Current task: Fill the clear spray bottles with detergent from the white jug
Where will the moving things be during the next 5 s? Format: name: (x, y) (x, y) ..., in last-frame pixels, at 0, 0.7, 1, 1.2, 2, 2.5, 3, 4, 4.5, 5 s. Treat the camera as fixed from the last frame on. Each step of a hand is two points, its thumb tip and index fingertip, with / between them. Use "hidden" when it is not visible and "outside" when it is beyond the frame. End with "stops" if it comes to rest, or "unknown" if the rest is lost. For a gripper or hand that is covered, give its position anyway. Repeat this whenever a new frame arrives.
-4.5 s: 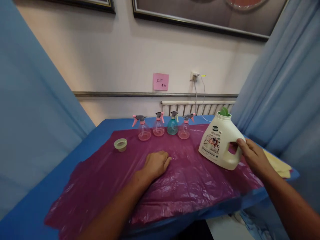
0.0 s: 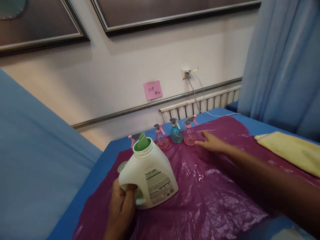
clear pink spray bottle: (190, 137) (190, 135) (196, 136) (190, 139) (161, 152) (158, 152) (155, 151) (160, 149) (154, 148) (150, 144)
grey and pink spray head: (190, 121) (190, 120) (193, 114) (184, 108) (119, 122) (114, 128) (111, 132) (27, 138) (5, 161) (8, 165)
left hand: (136, 179)/(132, 175) (134, 182)/(132, 176) (126, 190)/(106, 171) (139, 164)/(123, 134) (151, 124)/(148, 109) (143, 127)/(126, 108) (140, 123)/(125, 111) (75, 133)/(43, 112) (64, 150)/(30, 132) (67, 154)/(34, 135)
right hand: (195, 141)/(198, 132) (188, 137)/(190, 131) (192, 144)/(196, 127) (190, 148)/(190, 126) (173, 154)/(166, 128) (172, 153)/(163, 129) (171, 152)/(162, 128) (178, 151)/(168, 127) (179, 144)/(164, 124) (179, 139)/(162, 120)

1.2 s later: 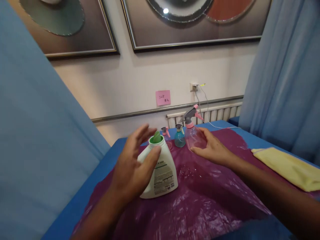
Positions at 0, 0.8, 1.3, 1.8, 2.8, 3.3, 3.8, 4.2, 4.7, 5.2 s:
clear pink spray bottle: (194, 138) (175, 139) (172, 140) (170, 139) (173, 139) (170, 137) (168, 134) stops
grey and pink spray head: (191, 114) (153, 116) (146, 120) (142, 123) (98, 119) (86, 130) (86, 133) (86, 132) (90, 130) (97, 128)
left hand: (157, 148)/(147, 127) (168, 122)/(165, 111) (161, 123)/(147, 109) (158, 121)/(146, 111) (118, 121)/(99, 105) (108, 131)/(89, 117) (109, 135)/(90, 120) (109, 134)/(90, 117) (115, 133)/(96, 112) (120, 131)/(104, 108)
right hand: (192, 148)/(194, 130) (179, 149)/(175, 128) (178, 148)/(173, 128) (177, 148)/(172, 128) (183, 148)/(176, 128) (184, 142)/(174, 124) (184, 138)/(174, 121) (184, 137)/(171, 120) stops

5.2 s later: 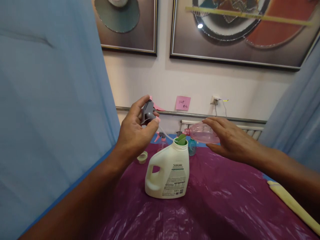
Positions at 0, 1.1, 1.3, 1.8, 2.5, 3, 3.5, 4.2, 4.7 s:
right hand: (208, 141)/(201, 122) (208, 139)/(200, 122) (208, 139)/(200, 122) (208, 138)/(201, 121) (209, 136)/(201, 121) (210, 136)/(201, 121) stops

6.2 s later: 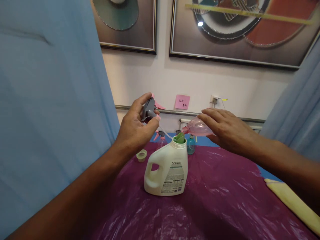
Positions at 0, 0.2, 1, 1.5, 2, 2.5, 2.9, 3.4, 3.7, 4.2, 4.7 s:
clear pink spray bottle: (199, 127) (199, 127) (199, 126) (199, 126) (198, 125) (197, 124) (195, 123) (189, 121) (184, 122) (193, 125) (195, 144)
grey and pink spray head: (150, 109) (149, 109) (149, 109) (150, 108) (151, 108) (152, 109) (152, 110) (153, 110) (152, 110) (148, 106) (131, 98)
left hand: (159, 119)/(154, 95) (159, 119)/(154, 95) (158, 118)/(154, 94) (159, 117)/(154, 94) (160, 117)/(156, 94) (161, 119)/(157, 95) (161, 119)/(157, 95) (162, 119)/(158, 96) (162, 119)/(157, 96) (159, 115)/(151, 91) (147, 107)/(131, 85)
right hand: (209, 133)/(198, 119) (209, 132)/(198, 118) (208, 131)/(197, 118) (208, 130)/(197, 117) (208, 129)/(196, 117) (208, 126)/(194, 117) (207, 123)/(192, 116) (200, 118)/(180, 120) (192, 121)/(177, 125) (204, 125)/(189, 119) (194, 154)/(197, 136)

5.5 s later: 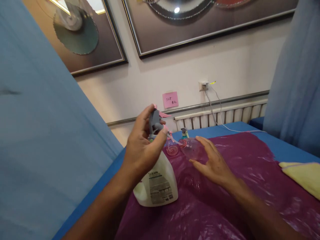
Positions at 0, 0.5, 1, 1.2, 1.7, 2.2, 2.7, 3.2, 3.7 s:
clear pink spray bottle: (192, 149) (203, 143) (202, 145) (202, 144) (201, 146) stops
grey and pink spray head: (157, 121) (188, 120) (187, 121) (188, 123) (189, 125) (190, 124) (196, 123) (194, 126) (193, 129)
left hand: (168, 130)/(156, 105) (198, 128)/(186, 109) (197, 127)/(185, 113) (198, 129)/(189, 117) (195, 132)/(192, 123) (198, 130)/(193, 128) (203, 130)/(193, 123) (202, 128)/(194, 128) (202, 128)/(197, 129)
right hand: (193, 158)/(196, 137) (199, 152)/(208, 133) (198, 152)/(205, 134) (199, 151)/(206, 134) (198, 154)/(203, 136) (197, 154)/(203, 135) (198, 152)/(204, 135) (196, 155)/(201, 138) (198, 153)/(203, 138)

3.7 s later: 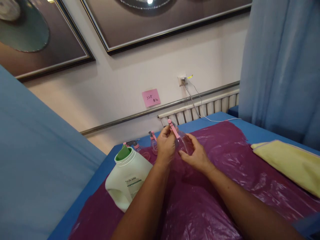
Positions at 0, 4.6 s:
clear pink spray bottle: (185, 145) (137, 169)
grey and pink spray head: (173, 129) (165, 138)
left hand: (179, 127)/(175, 128) (118, 221)/(120, 189)
right hand: (179, 152)/(183, 135) (167, 219)/(163, 173)

